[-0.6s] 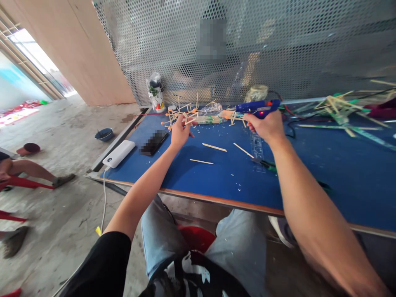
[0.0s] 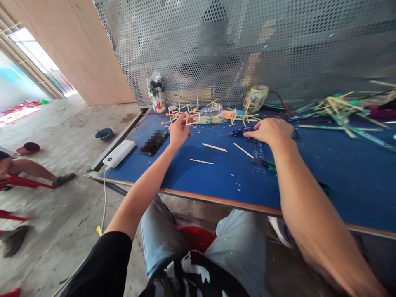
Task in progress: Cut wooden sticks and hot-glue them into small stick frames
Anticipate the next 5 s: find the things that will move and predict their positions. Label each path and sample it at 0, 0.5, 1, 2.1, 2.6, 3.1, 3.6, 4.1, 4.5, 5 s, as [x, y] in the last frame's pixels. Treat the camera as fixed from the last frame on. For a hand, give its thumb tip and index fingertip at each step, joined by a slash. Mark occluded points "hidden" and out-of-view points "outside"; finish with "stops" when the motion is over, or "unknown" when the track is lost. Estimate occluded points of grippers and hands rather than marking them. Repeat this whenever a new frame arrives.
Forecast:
small wooden stick frame: [191, 121] [197, 124] [199, 123] [196, 121] [201, 125] [194, 122] [195, 122] [200, 124] [185, 117] [185, 117]
left hand: [191, 118]/[193, 118] [196, 120]/[197, 121] [196, 120]/[196, 122] [193, 120]/[194, 121] [198, 123]/[199, 125] [192, 122]/[194, 119] [193, 121]/[193, 122] [195, 121]/[196, 122] [187, 115]/[188, 118] [188, 113]/[188, 119]
right hand: [240, 133]/[252, 129] [202, 133]/[202, 127] [205, 126]/[206, 130] [212, 125]/[211, 126] [204, 131]/[202, 130] [247, 102]/[247, 106] [222, 116]/[219, 117] [204, 130]/[204, 129] [221, 122]/[221, 124] [241, 123]/[240, 123]

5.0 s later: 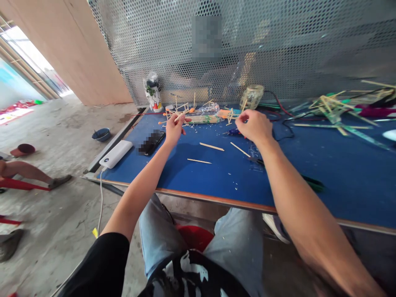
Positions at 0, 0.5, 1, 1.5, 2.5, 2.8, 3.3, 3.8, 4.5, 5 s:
small wooden stick frame: [181, 117] [184, 117] [190, 123] [194, 126] [195, 124] [196, 126] [197, 133] [199, 134] [200, 134] [201, 131]
thin wooden stick: [199, 161] [197, 160] [201, 128] [201, 130] [202, 132] [201, 134] stops
left hand: [185, 113]/[184, 118] [187, 115]/[186, 120] [192, 121]/[192, 121] [196, 123]/[195, 125] [197, 124]/[196, 125] [199, 126]/[198, 128] [200, 133]/[202, 133] [193, 128]/[193, 129] [199, 135]/[199, 136] [201, 132]/[200, 133]
right hand: [237, 122]/[236, 122] [202, 163]/[203, 160] [203, 136]/[204, 137] [198, 135]/[202, 136] [199, 136]/[201, 137] [208, 125]/[208, 131] [205, 134]/[200, 136] [206, 135]/[202, 138] [205, 134]/[203, 136] [205, 129]/[205, 128]

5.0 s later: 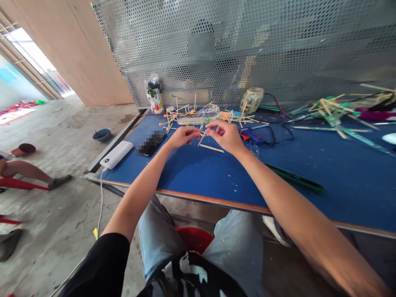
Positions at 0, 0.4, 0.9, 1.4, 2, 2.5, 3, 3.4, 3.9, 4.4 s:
left hand: [201, 134]/[201, 135] [201, 134]/[202, 134] [202, 134]/[203, 135] [202, 134]/[202, 134] [202, 134]/[202, 134] [202, 136]/[202, 136] [202, 137]/[202, 136] [202, 137]/[202, 136] [202, 137]/[202, 136] [204, 142]/[202, 136]
right hand: [206, 131]/[205, 130] [205, 132]/[204, 132] [205, 132]/[204, 134] stops

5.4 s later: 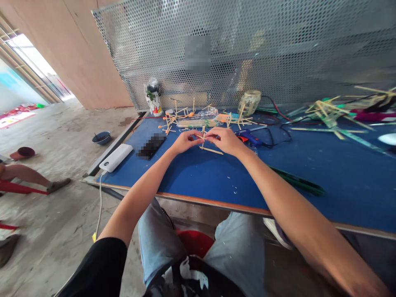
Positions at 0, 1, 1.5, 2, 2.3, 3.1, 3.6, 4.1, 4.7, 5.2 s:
thin wooden stick: [203, 142] [203, 142] [207, 144] [211, 149] stops
left hand: [205, 141]/[202, 139] [204, 142]/[202, 138] [205, 143]/[203, 139] [201, 132]/[199, 135] [202, 135]/[200, 137] [199, 127]/[194, 130] [201, 130]/[198, 133] [204, 136]/[202, 137] [204, 134]/[203, 136] [204, 138]/[203, 138]
right hand: [206, 138]/[204, 140] [205, 139]/[205, 139] [205, 138]/[205, 140] [204, 136]/[205, 136] [202, 141]/[205, 145] [203, 133]/[207, 142] [203, 131]/[205, 139] [205, 133]/[208, 137] [206, 132]/[208, 137] [212, 132]/[210, 135]

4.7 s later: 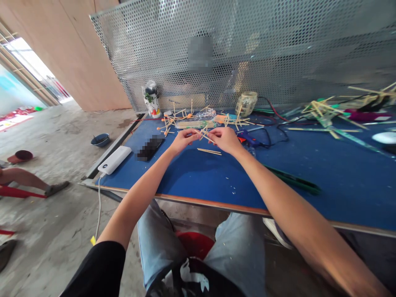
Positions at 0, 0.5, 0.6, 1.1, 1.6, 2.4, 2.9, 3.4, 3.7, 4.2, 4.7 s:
small wooden stick frame: [205, 135] [206, 135] [206, 135] [204, 136] [202, 136] [201, 137] [200, 136] [192, 132] [198, 135] [200, 135] [203, 135]
left hand: [203, 136]/[201, 137] [203, 139]/[202, 139] [202, 139]/[202, 139] [202, 135]/[201, 137] [200, 132]/[198, 135] [200, 132]/[196, 135] [199, 130]/[195, 133] [193, 126]/[192, 129] [197, 131]/[196, 134] [199, 137]/[198, 133] [197, 135]/[196, 130]

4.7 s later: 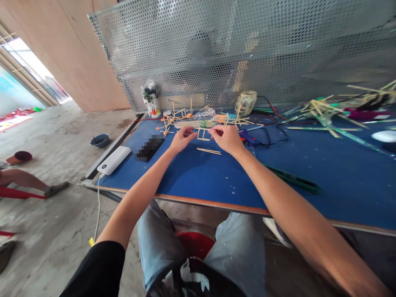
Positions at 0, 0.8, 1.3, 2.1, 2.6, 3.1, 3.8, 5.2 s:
left hand: [196, 135]/[195, 130] [196, 134]/[198, 132] [196, 137]/[199, 133] [195, 135]/[197, 134] [197, 132]/[196, 133] [196, 135]/[194, 135] [200, 136]/[198, 136] [202, 132]/[203, 134]
right hand: [209, 130]/[210, 138] [208, 131]/[206, 137] [208, 131]/[207, 139] [206, 133]/[208, 142] [210, 131]/[211, 139] [206, 139]/[202, 137] [203, 142]/[203, 143] [218, 122]/[215, 125]

